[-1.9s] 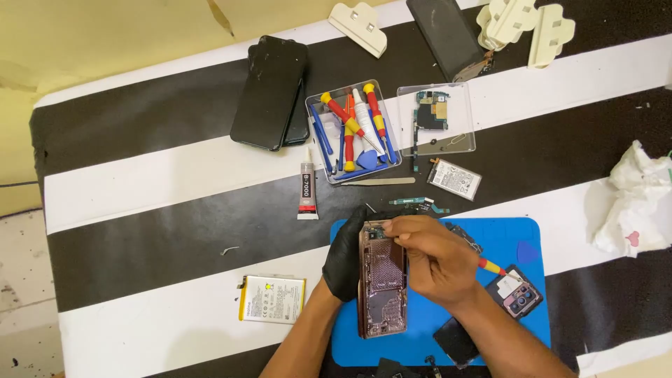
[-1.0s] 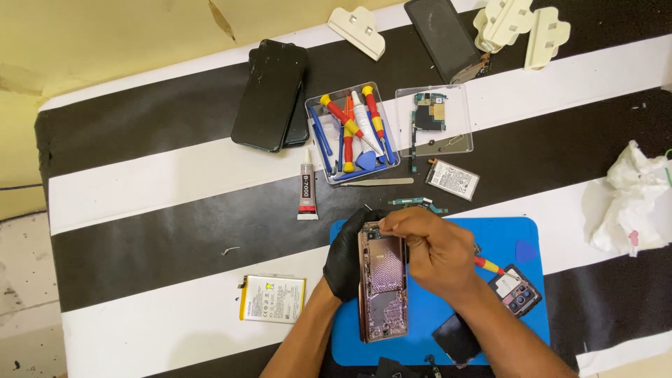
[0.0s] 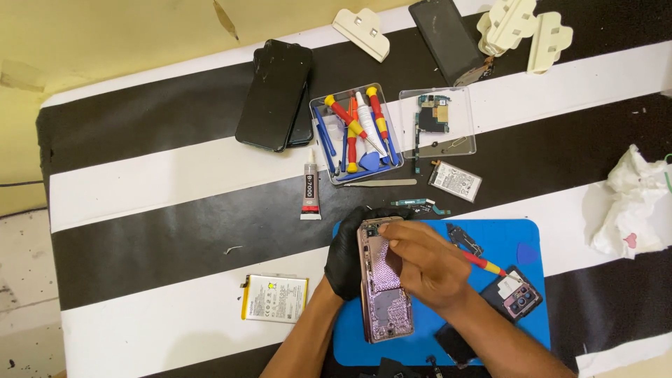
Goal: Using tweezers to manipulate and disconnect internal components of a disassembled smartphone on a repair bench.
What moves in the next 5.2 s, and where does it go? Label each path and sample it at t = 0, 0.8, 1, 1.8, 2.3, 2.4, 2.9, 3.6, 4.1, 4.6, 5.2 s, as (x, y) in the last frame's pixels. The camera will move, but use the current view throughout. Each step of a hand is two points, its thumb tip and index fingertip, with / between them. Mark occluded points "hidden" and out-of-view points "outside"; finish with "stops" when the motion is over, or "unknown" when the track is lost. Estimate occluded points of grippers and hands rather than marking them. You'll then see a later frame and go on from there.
thin black-handled pry tool: hidden (400, 235) (400, 234) (409, 236) hidden hidden hidden (411, 234) (424, 233) (411, 234) (413, 233)
left hand: (379, 195)/(397, 211) (349, 189)/(365, 198) (345, 190)/(361, 198) (381, 209)/(402, 217) (374, 210)/(395, 214) (372, 210)/(394, 214) (385, 210)/(393, 222) (380, 203)/(390, 217) (380, 204)/(392, 218) (376, 205)/(391, 218) (373, 204)/(391, 217)
right hand: (401, 238)/(387, 247) (406, 219)/(396, 230) (408, 218)/(395, 228) (427, 229)/(413, 234) (424, 230)/(411, 240) (419, 238)/(405, 250) (421, 230)/(406, 239) (433, 231)/(417, 240) (433, 213)/(428, 217) (429, 229)/(416, 237) (416, 238)/(403, 247)

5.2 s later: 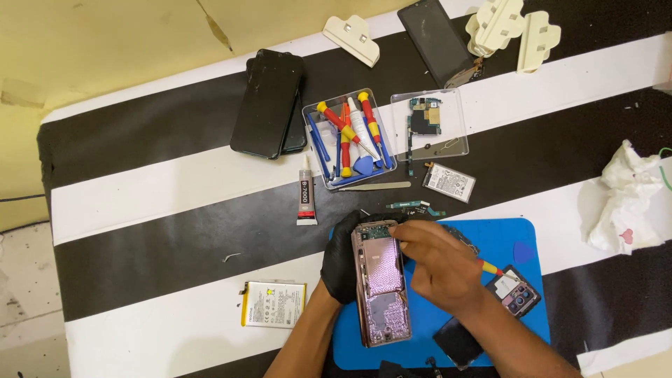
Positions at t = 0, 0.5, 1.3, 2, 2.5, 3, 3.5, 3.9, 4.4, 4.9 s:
left hand: (368, 207)/(388, 218) (366, 208)/(387, 219) (365, 213)/(385, 221) (367, 210)/(386, 220) (372, 207)/(391, 215) (384, 213)/(391, 221) (395, 218)/(388, 228) (380, 214)/(390, 224) (390, 217)/(399, 228) (365, 203)/(387, 212)
right hand: (409, 240)/(396, 248) (420, 227)/(414, 229) (406, 235)/(396, 254) (411, 235)/(400, 254) (421, 217)/(412, 237) (392, 265)/(401, 261) (413, 212)/(407, 225) (414, 231)/(404, 249) (412, 211)/(408, 228) (423, 223)/(415, 243)

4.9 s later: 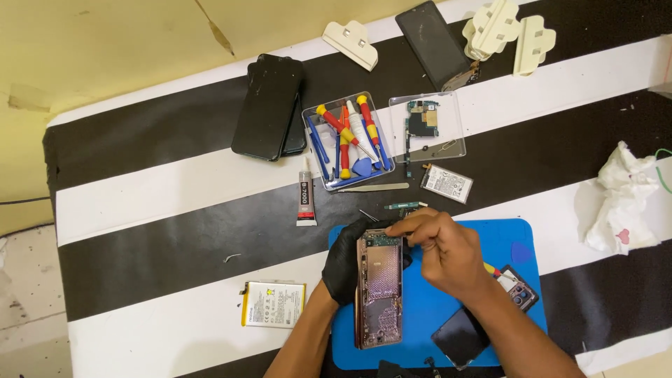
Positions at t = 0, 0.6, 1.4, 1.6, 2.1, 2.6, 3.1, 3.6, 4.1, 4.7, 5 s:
thin black-handled pry tool: (410, 236) (411, 231) (405, 238) (411, 233) (417, 223) (422, 223) (416, 250) (419, 255) (419, 226) (421, 239) (409, 239)
left hand: (364, 205)/(387, 214) (388, 220)/(397, 226) (378, 218)/(388, 226) (373, 220)/(384, 228) (366, 230)/(382, 231) (377, 229)/(402, 231) (366, 227)/(386, 238) (364, 228)/(387, 229) (379, 228)/(393, 225) (370, 216)/(389, 221) (387, 212)/(399, 219)
right hand: (421, 225)/(413, 245) (418, 215)/(414, 234) (413, 229)/(413, 249) (414, 219)/(415, 237) (409, 226)/(411, 215) (418, 226)/(420, 213) (418, 253)/(428, 255) (413, 248)/(422, 251) (415, 222)/(415, 227) (417, 231)/(420, 240) (409, 234)/(400, 239)

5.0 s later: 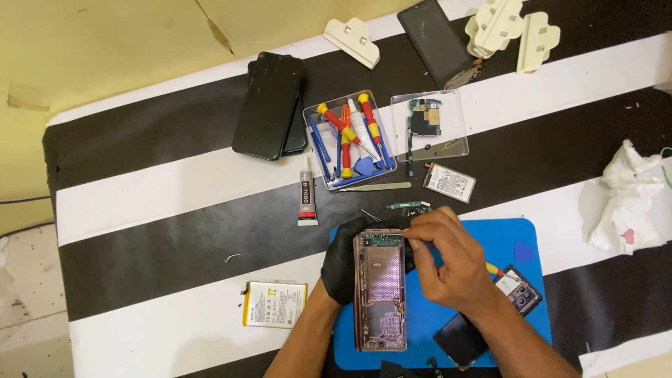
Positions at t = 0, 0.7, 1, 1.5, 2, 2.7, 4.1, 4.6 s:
thin black-handled pry tool: (412, 237) (412, 232) (413, 233) (413, 233) (416, 231) (404, 247) (373, 265) (381, 275)
left hand: (389, 210)/(401, 217) (385, 210)/(387, 217) (385, 214)/(394, 226) (383, 213)/(391, 228) (383, 213)/(400, 226) (378, 211)/(397, 220) (374, 209)/(391, 213) (371, 210)/(389, 211)
right hand: (412, 232)/(402, 238) (407, 223)/(400, 232) (408, 222)/(402, 234) (409, 223)/(404, 232) (418, 224)/(414, 230) (389, 248)/(392, 239) (379, 278)/(365, 268) (362, 278)/(375, 266)

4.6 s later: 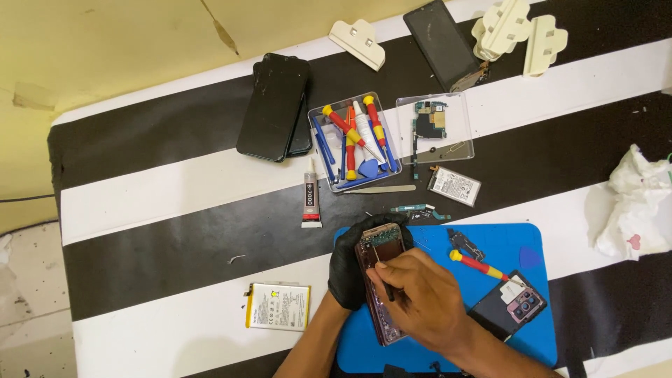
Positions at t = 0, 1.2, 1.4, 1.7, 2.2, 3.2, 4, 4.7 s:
thin black-handled pry tool: (384, 279) (430, 221) hidden hidden hidden (456, 204) (452, 212) (452, 212)
small green circuit board: (383, 238) (390, 250) (391, 251) (390, 250) (389, 251) (387, 252) (384, 256) (391, 254)
metal tweezers: (407, 238) (407, 238) (407, 238) (407, 238) (407, 238) (407, 238) (416, 224) (426, 208)
left hand: (375, 213)/(392, 214) (367, 207)/(385, 205) (359, 203)/(384, 206) (363, 199)/(387, 205) (357, 222)/(388, 216) (373, 192)/(406, 219) (373, 198)/(405, 217) (379, 194)/(405, 216)
right hand: (366, 282)/(378, 269) (440, 221)/(428, 218) (403, 256)/(396, 237) (399, 266)/(392, 235) (394, 268)/(390, 236) (449, 206)/(444, 196) (427, 252)/(413, 234) (411, 227)/(422, 218)

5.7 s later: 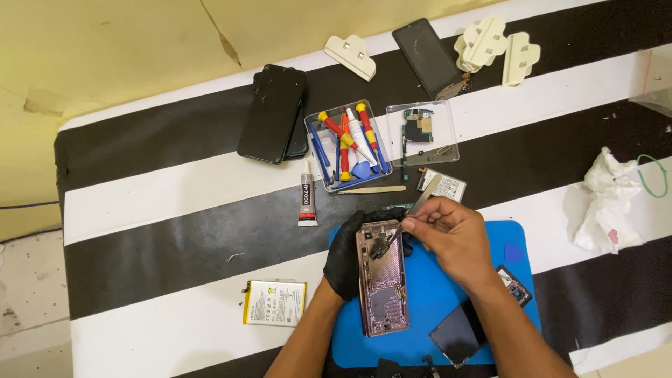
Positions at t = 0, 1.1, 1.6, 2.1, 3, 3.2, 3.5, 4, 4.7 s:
small green circuit board: (380, 248) (432, 107) (425, 111) (417, 115) (420, 109) (414, 110) stops
metal tweezers: (416, 207) (457, 72) (392, 125) (514, 148) (457, 112) (479, 114) (501, 108) (457, 117) (513, 161)
left hand: (370, 213)/(396, 216) (363, 213)/(405, 223) stops
right hand: (405, 224)/(415, 220) (445, 87)/(454, 79) (395, 131)/(399, 123) (495, 156)/(512, 145) (443, 120)/(458, 111) (457, 118)/(474, 111) (488, 115)/(482, 120) (449, 126)/(457, 114) (478, 178)/(477, 179)

